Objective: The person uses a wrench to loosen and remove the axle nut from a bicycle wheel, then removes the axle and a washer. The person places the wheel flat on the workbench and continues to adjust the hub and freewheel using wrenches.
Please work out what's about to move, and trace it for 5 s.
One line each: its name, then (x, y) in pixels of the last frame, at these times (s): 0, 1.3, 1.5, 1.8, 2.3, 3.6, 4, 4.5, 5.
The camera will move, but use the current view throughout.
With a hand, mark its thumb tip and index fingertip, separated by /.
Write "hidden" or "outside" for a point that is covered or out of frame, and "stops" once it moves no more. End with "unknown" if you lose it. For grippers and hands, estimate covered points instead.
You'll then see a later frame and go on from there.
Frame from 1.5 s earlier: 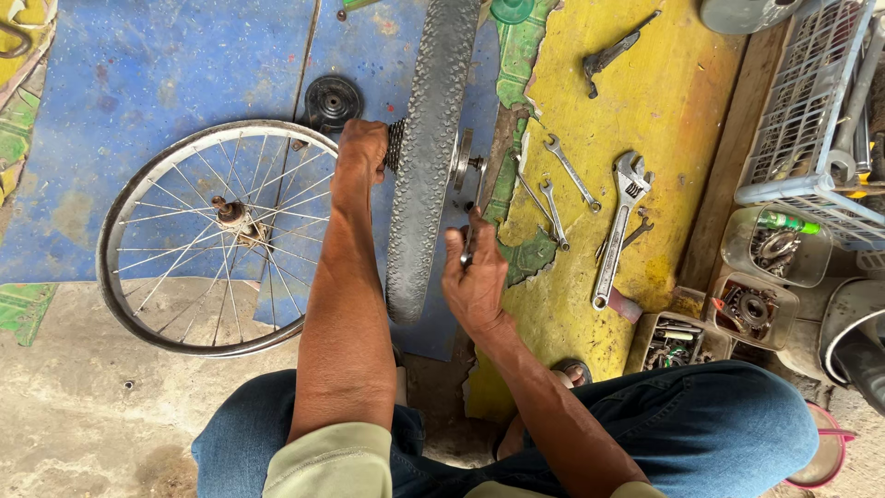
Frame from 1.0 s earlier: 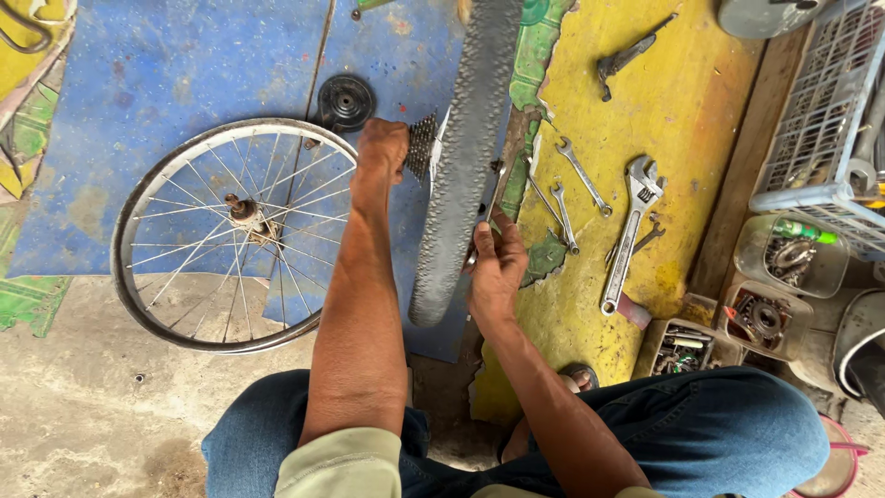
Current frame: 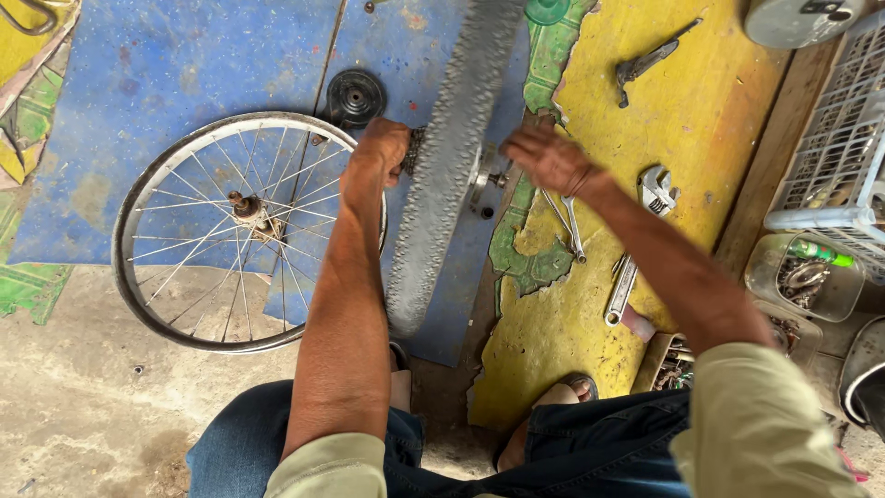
bicycle wheel with grey tire: (448, 163) (453, 156) (448, 156) (438, 157) (429, 156) (429, 159) (431, 161) (441, 159) (444, 156)
combination wrench: (506, 166) (496, 195) (494, 200) (495, 194) (497, 204) (477, 204) (506, 162) (519, 138) (504, 170)
right hand: (518, 155)/(498, 149) (544, 212)/(541, 206) (507, 259)/(514, 256) (475, 226)/(490, 210) (485, 236)/(497, 204) (453, 204)/(465, 175) (525, 157)/(496, 137) (552, 107)/(548, 95) (518, 198)/(499, 181)

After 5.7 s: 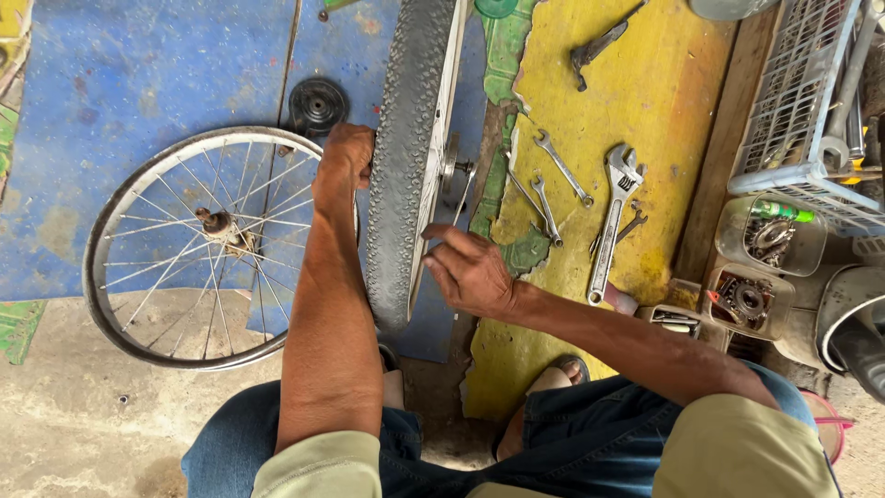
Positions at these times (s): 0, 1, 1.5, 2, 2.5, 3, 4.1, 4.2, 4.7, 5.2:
bicycle wheel with grey tire: (412, 158) (410, 157) (415, 161) (426, 163) (420, 158) (411, 159) (430, 161) (424, 161) stops
combination wrench: (460, 208) (458, 219) (454, 197) (486, 136) (478, 138) (457, 212) (487, 117) (486, 126) (463, 218) (466, 221)
right hand: (431, 260)/(436, 262) (454, 216)/(457, 192) (439, 205)/(440, 197) (487, 89)/(494, 89) (478, 134)/(478, 132) (427, 252)/(449, 223) (507, 81)/(485, 75) (516, 98)/(497, 93) (449, 271)/(440, 268) (448, 239)/(471, 191)

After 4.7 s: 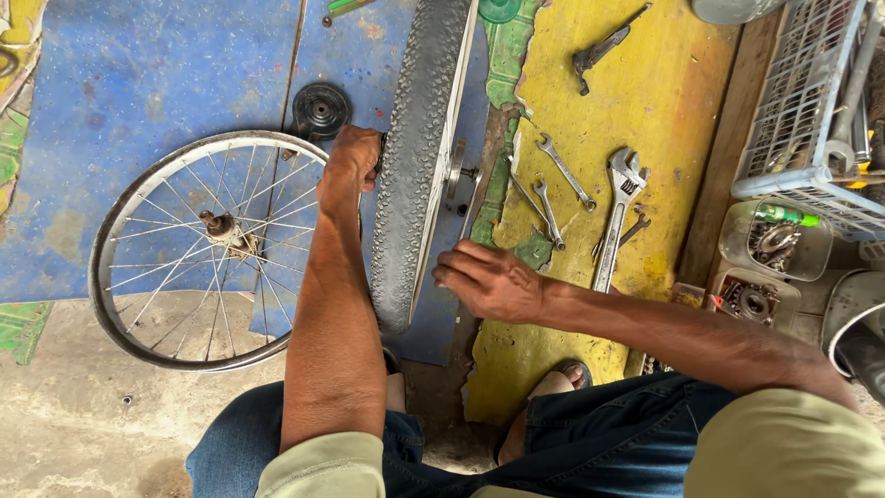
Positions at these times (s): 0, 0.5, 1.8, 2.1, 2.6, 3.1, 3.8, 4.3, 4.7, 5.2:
bicycle wheel with grey tire: (419, 163) (421, 164) (423, 161) (411, 164) (411, 160) (403, 159) stops
combination wrench: (466, 221) (469, 224) (481, 145) (492, 128) (481, 169) (469, 211) (492, 225) (486, 225) (471, 219) (478, 174)
left hand: (376, 136)/(378, 154) (374, 139)/(378, 157) (371, 134)/(378, 151) (370, 135)/(377, 151) (369, 130)/(379, 145) (371, 135)/(386, 147) (366, 138)/(385, 148) (365, 137)/(385, 145) (363, 133)/(383, 140) (357, 135)/(381, 141)
right hand: (452, 274)/(443, 271) (451, 242)/(474, 194) (510, 126)/(498, 124) (518, 110)/(512, 84) (473, 228)/(488, 204) (448, 264)/(457, 230) (490, 197)/(477, 190) (485, 187)/(460, 195) (479, 186)/(455, 202) (479, 183)/(477, 172)

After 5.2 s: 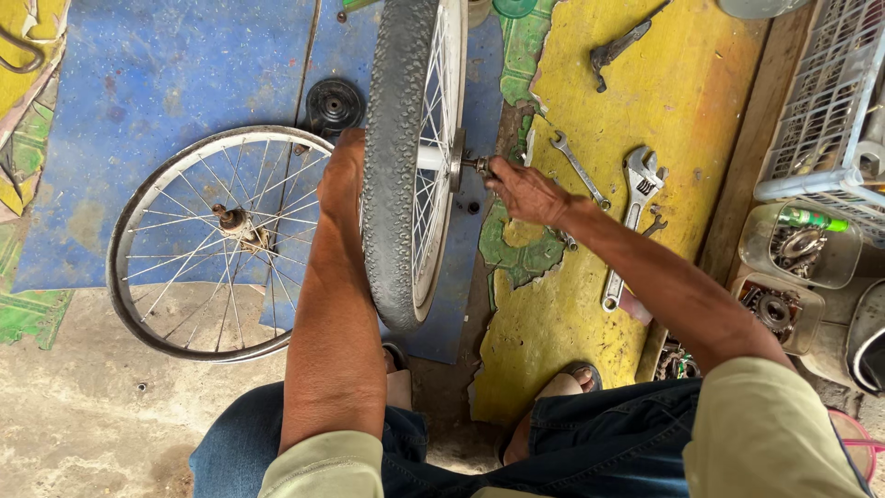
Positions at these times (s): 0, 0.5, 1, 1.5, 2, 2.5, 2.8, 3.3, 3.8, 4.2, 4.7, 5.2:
bicycle wheel with grey tire: (411, 158) (402, 156) (404, 156) (419, 156) (422, 152) (414, 155) (417, 155) (417, 154) (431, 154) (443, 150) (482, 148) (504, 148)
combination wrench: (491, 172) (485, 153) (495, 224) (490, 212) (479, 201) (481, 187) (500, 164) (503, 217) (518, 199) (536, 180) (558, 164) (566, 159)
small axle nut: (483, 165) (474, 163) (476, 161) (485, 160) (486, 157) (483, 163) (488, 163) (483, 162) (491, 161) (499, 162) (515, 162) hidden
left hand: (370, 131)/(394, 137) (362, 137)/(383, 133) (360, 140)/(386, 139) (376, 125)/(394, 135) (386, 124)/(398, 140) (388, 128)/(397, 149) (386, 123)/(394, 145) (393, 126)/(398, 152) (396, 117)/(400, 147) (399, 116)/(402, 143) (413, 109)/(416, 132) (426, 111)/(429, 132)
right hand: (492, 180)/(490, 169) (509, 164)/(496, 147) (495, 197)/(484, 206) (491, 184)/(487, 190) (485, 177)/(486, 177) (488, 176)/(475, 192) (498, 163)/(502, 167) (501, 188)/(485, 202) (509, 172)/(493, 195) (513, 163)/(505, 190) (528, 157)/(531, 169) (542, 153)/(545, 165)

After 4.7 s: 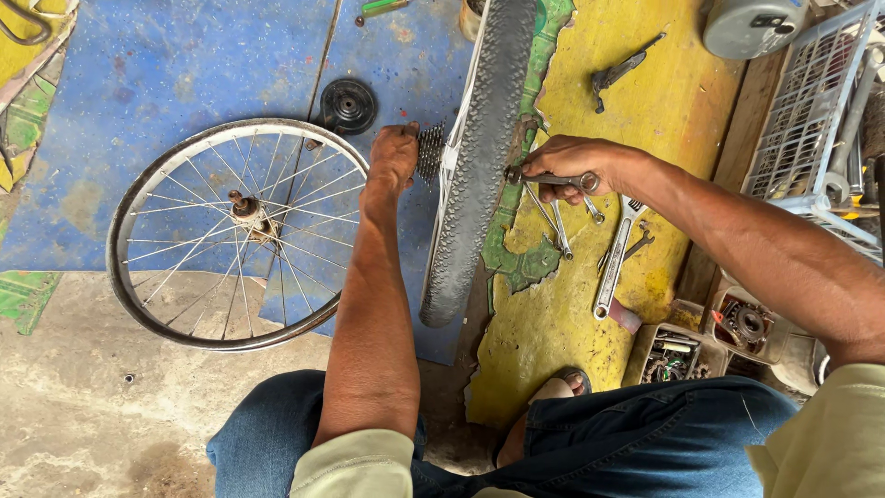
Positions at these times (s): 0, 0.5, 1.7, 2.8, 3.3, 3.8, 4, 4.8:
bicycle wheel with grey tire: (480, 160) (501, 162) (487, 158) (437, 164) (426, 163) (436, 161) (440, 160) (427, 161)
combination wrench: (553, 178) (560, 175) (524, 182) (508, 137) (517, 211) (500, 221) (501, 217) (483, 215)
small axle nut: (513, 174) hidden hidden (491, 175) (488, 171) (495, 169) (497, 167) (489, 171)
left hand: (416, 118)/(417, 141) (427, 121)/(429, 142) (426, 118)/(424, 136) (403, 137)/(405, 156) (402, 127)/(406, 149) (399, 127)/(400, 156) (400, 124)/(401, 153) (397, 138)/(403, 155)
right hand: (526, 170)/(528, 182) (538, 168)/(540, 180) (508, 211)/(513, 180) (524, 141)/(522, 117) (512, 195)/(505, 179) (499, 194)/(502, 171) (501, 189)/(503, 168) (481, 198)/(474, 186)

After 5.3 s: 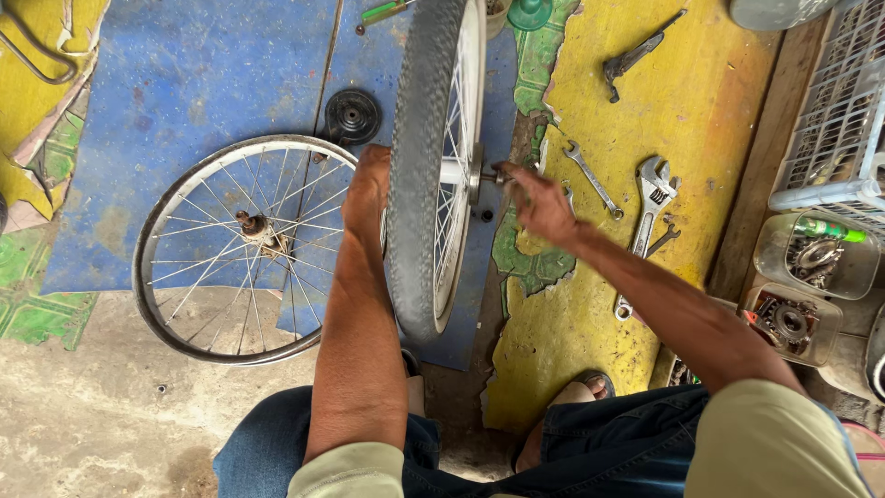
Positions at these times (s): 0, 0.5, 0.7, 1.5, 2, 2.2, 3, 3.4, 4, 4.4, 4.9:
bicycle wheel with grey tire: (433, 170) (428, 168) (419, 168) (478, 167) (490, 164) (498, 168) (507, 165) (472, 159) (456, 162) (434, 164) (425, 161)
combination wrench: (509, 188) (546, 215) (545, 220) (576, 175) (570, 161) (572, 157) (572, 158) (520, 176) (537, 199) (552, 262) hidden
small axle nut: (499, 177) (499, 170) (490, 173) (515, 175) (525, 177) (523, 175) (518, 167) (515, 163) (506, 170) (496, 170) (488, 166)
left hand: (406, 156)/(412, 174) (408, 158)/(411, 179) (399, 152)/(403, 174) (416, 125)/(418, 141) (422, 129)/(428, 146) (426, 131)/(431, 153) (431, 128)/(436, 153) (414, 129)/(418, 150) (409, 126)/(412, 148) (399, 128)/(404, 157) (391, 138)/(412, 143)
right hand: (504, 180)/(491, 159) (522, 184)/(520, 186) (511, 192)/(506, 178) (532, 177)/(526, 188) (528, 177)/(539, 187) (532, 176)/(547, 188) (525, 172)/(539, 179) (513, 174)/(519, 169) (525, 201)/(529, 193) (501, 151)/(498, 179) (489, 160)/(494, 169)

